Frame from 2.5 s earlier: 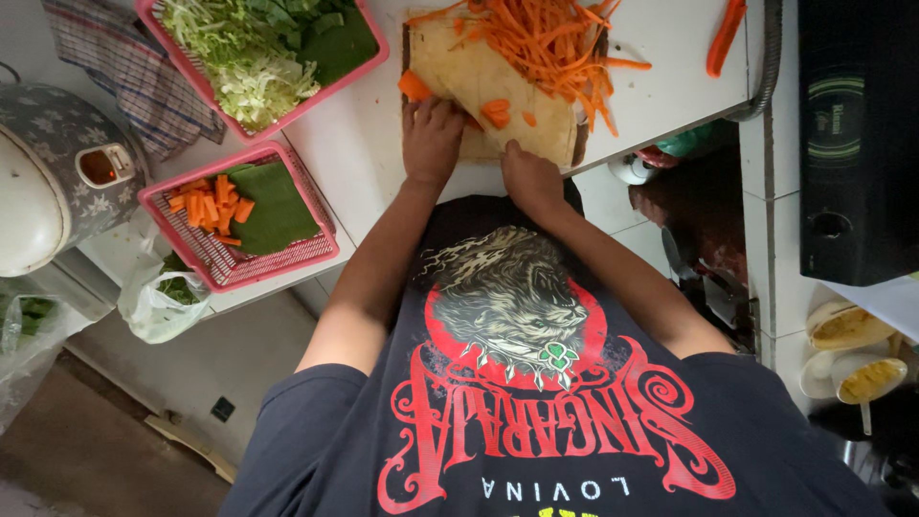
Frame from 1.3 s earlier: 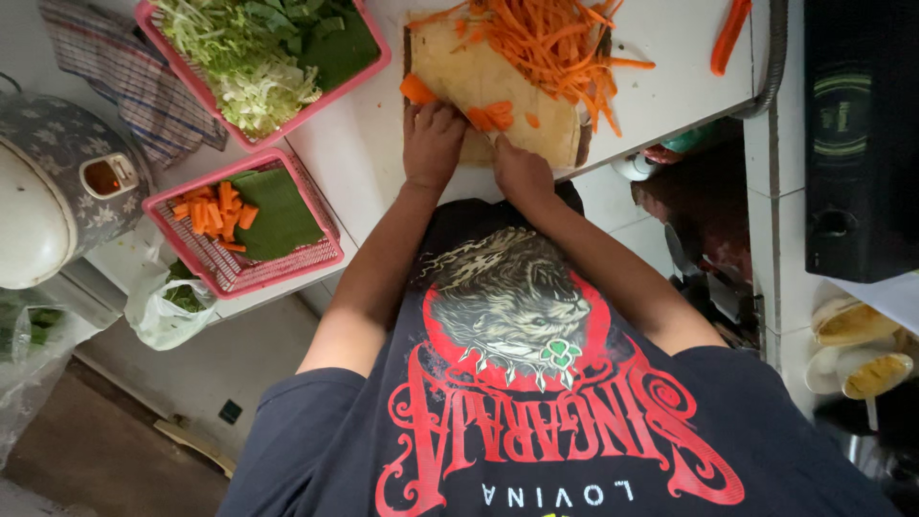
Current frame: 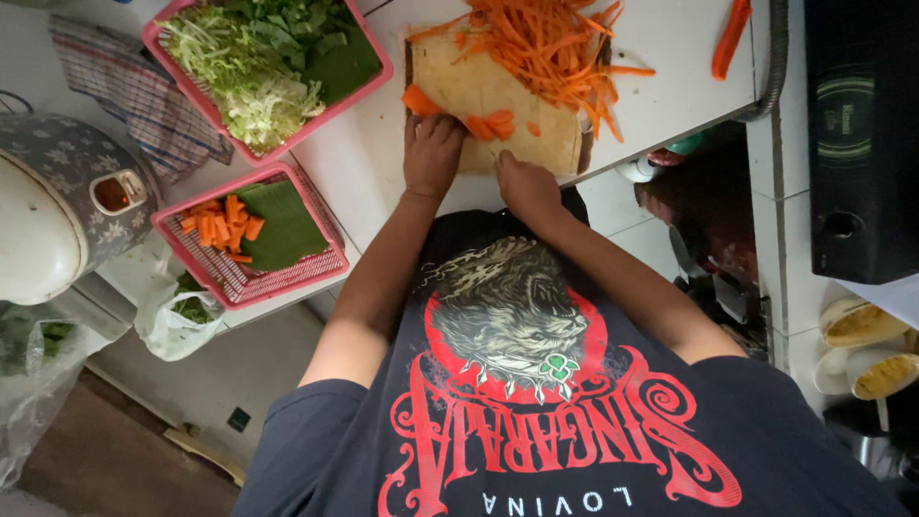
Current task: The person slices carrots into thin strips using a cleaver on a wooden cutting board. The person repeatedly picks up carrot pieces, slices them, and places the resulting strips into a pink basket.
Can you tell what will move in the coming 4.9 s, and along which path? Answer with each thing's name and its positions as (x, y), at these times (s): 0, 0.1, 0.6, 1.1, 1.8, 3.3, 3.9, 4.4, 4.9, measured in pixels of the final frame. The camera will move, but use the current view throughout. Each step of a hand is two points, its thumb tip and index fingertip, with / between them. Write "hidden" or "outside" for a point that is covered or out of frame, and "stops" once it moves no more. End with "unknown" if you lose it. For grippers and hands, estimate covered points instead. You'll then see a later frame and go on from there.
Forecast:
carrot piece: (422, 102) (422, 100) (424, 101) (434, 111) (445, 113) stops
left hand: (459, 137)/(462, 127) (459, 138)/(463, 128) (461, 136)/(464, 128) (442, 126)/(407, 93) (466, 127)/(421, 85) (463, 127)/(427, 93) stops

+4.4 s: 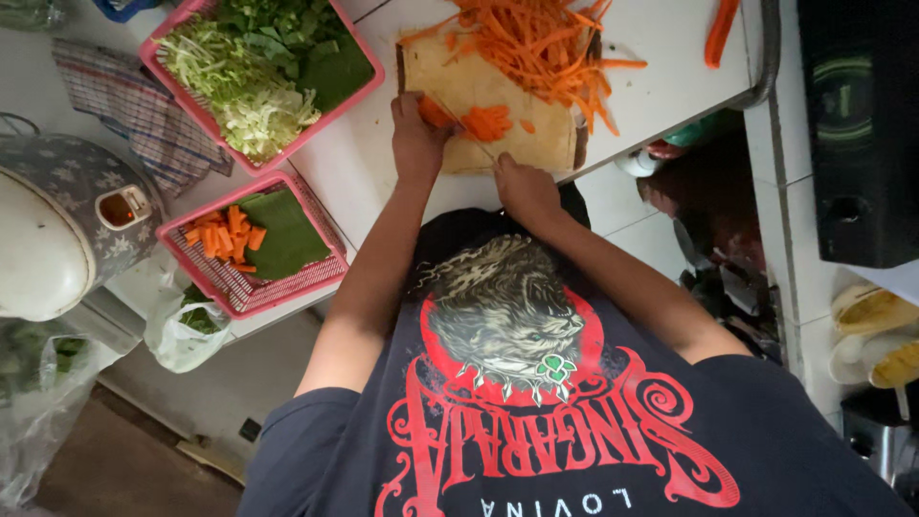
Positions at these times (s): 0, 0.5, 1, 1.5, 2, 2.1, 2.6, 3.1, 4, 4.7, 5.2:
right hand: (495, 169)/(504, 169) (492, 164)/(502, 165) (487, 156)/(496, 157) (487, 160)/(495, 156) (487, 160)/(496, 159) (486, 156)/(494, 155) (487, 160)/(494, 155) (489, 166)/(496, 162) (482, 162)/(490, 159) (482, 160)/(490, 154) (485, 165)/(495, 165)

